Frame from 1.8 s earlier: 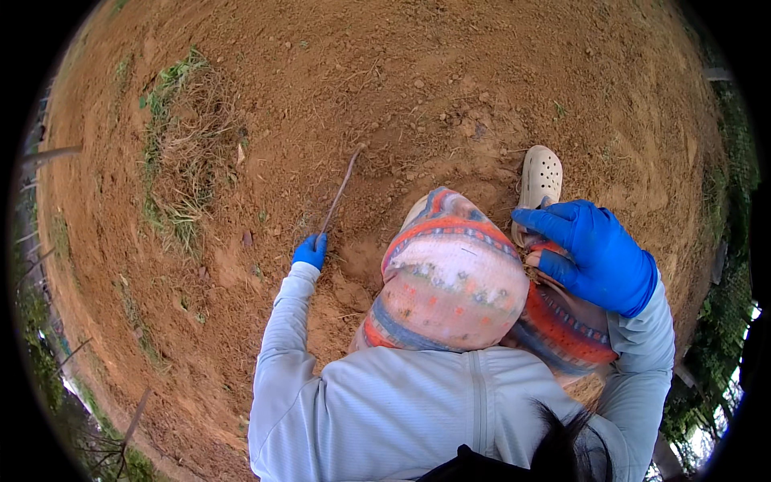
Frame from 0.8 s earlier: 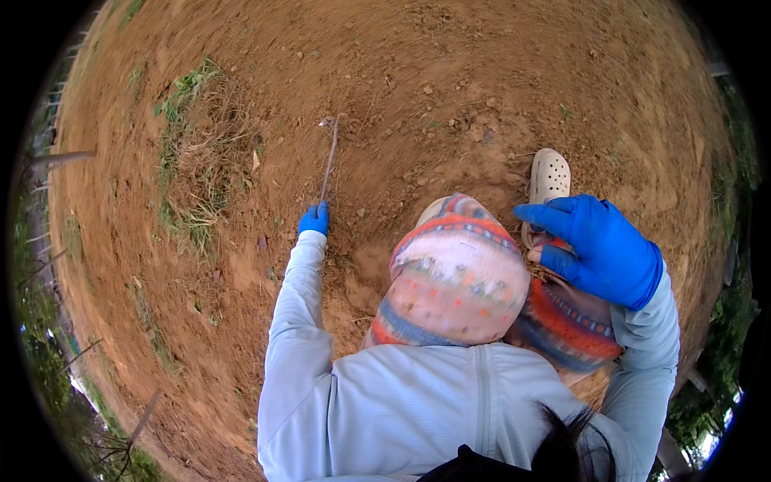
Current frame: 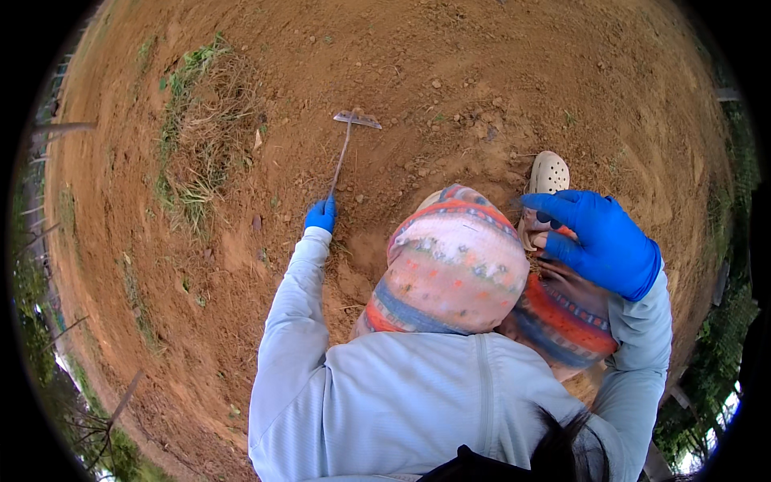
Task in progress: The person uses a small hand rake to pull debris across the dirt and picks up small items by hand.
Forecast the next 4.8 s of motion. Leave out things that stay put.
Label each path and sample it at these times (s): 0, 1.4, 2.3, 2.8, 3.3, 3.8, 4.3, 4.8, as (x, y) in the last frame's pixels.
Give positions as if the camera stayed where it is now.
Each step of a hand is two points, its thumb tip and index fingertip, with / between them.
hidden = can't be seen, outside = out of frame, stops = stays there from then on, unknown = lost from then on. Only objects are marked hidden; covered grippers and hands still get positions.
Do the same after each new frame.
small metal hand rake: (342, 155) (293, 290) (264, 298) stops
clump of dry grass and roots: hidden hidden (296, 238) (343, 212) (305, 221) (329, 206) (308, 221) (339, 213)
left hand: (332, 198)/(333, 208) (327, 298)/(340, 304) (301, 240)/(291, 238) (360, 221)/(336, 201) (309, 231)/(294, 221) (343, 211)/(323, 198) (300, 216)/(278, 210) (347, 213)/(335, 208)
right hand: (547, 243)/(538, 203) (528, 233)/(514, 202) (547, 231)/(540, 200) (552, 232)/(546, 202) (556, 232)/(550, 202) (558, 231)/(550, 199) (555, 228)/(547, 197) (552, 227)/(543, 195)

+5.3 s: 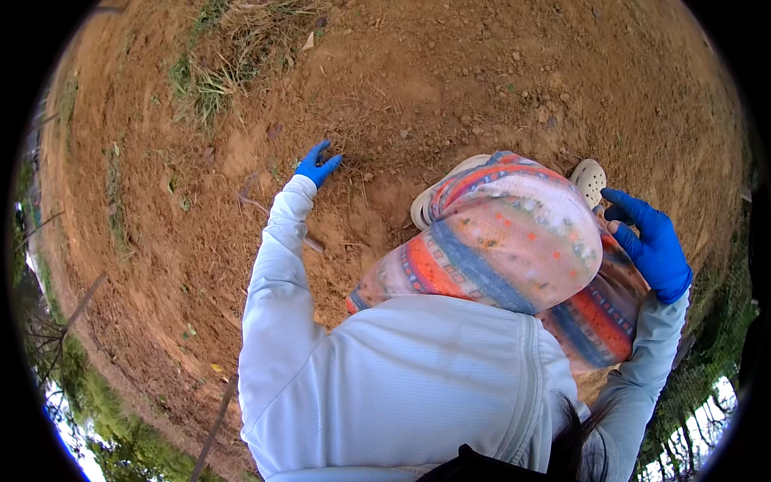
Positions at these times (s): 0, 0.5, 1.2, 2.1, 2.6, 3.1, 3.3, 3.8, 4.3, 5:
clump of dry grass and roots: (331, 157) (330, 154) (353, 123) (355, 158) (308, 169) hidden hidden hidden hidden hidden
left hand: (339, 157)/(329, 140) (339, 159)/(331, 145) (363, 134)/(350, 114) (367, 173)/(340, 137) (292, 155)/(290, 150) (289, 131)/(275, 128) (355, 154)/(329, 137) (347, 180)/(344, 174) (350, 162)/(338, 157) (343, 174)/(330, 164)

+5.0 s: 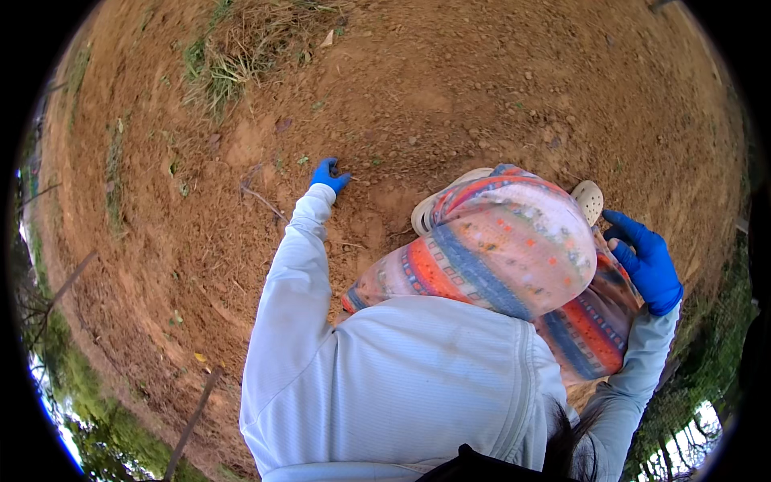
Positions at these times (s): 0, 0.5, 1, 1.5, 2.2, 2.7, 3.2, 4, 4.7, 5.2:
small metal hand rake: (272, 208) (272, 208) (272, 208) (272, 208) (272, 208) (272, 208) (279, 209) (298, 185) (242, 247) (266, 248)
small handful of dry twigs and weeds: (335, 170) (321, 115) (337, 105) (389, 97) (404, 117) hidden hidden hidden hidden hidden
left hand: (348, 173)/(336, 163) (323, 113)/(324, 114) (345, 106)/(334, 105) (398, 96)/(395, 95) (405, 117)/(405, 111) (207, 80)/(173, 56) (320, 223)/(312, 231) (307, 195)/(306, 196) (270, 239)/(274, 240) (288, 258)/(289, 257)
right hand: (614, 245)/(612, 217) (613, 249)/(613, 223) (616, 256)/(617, 235) (615, 253)/(614, 230) (616, 255)/(615, 230) (619, 249)/(619, 223) (622, 232)/(619, 209) (617, 226)/(615, 199) (604, 213)/(600, 186) (608, 214)/(604, 188)

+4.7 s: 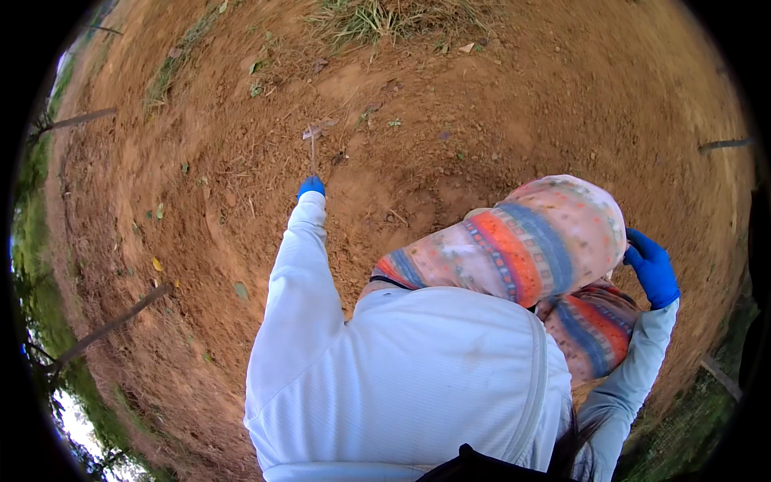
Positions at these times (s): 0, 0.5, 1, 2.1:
small metal hand rake: (313, 158) (336, 171) (380, 198) (356, 232)
left hand: (327, 175)/(327, 179) (335, 199)/(333, 201) (357, 227)/(352, 227) (332, 257)/(326, 258)

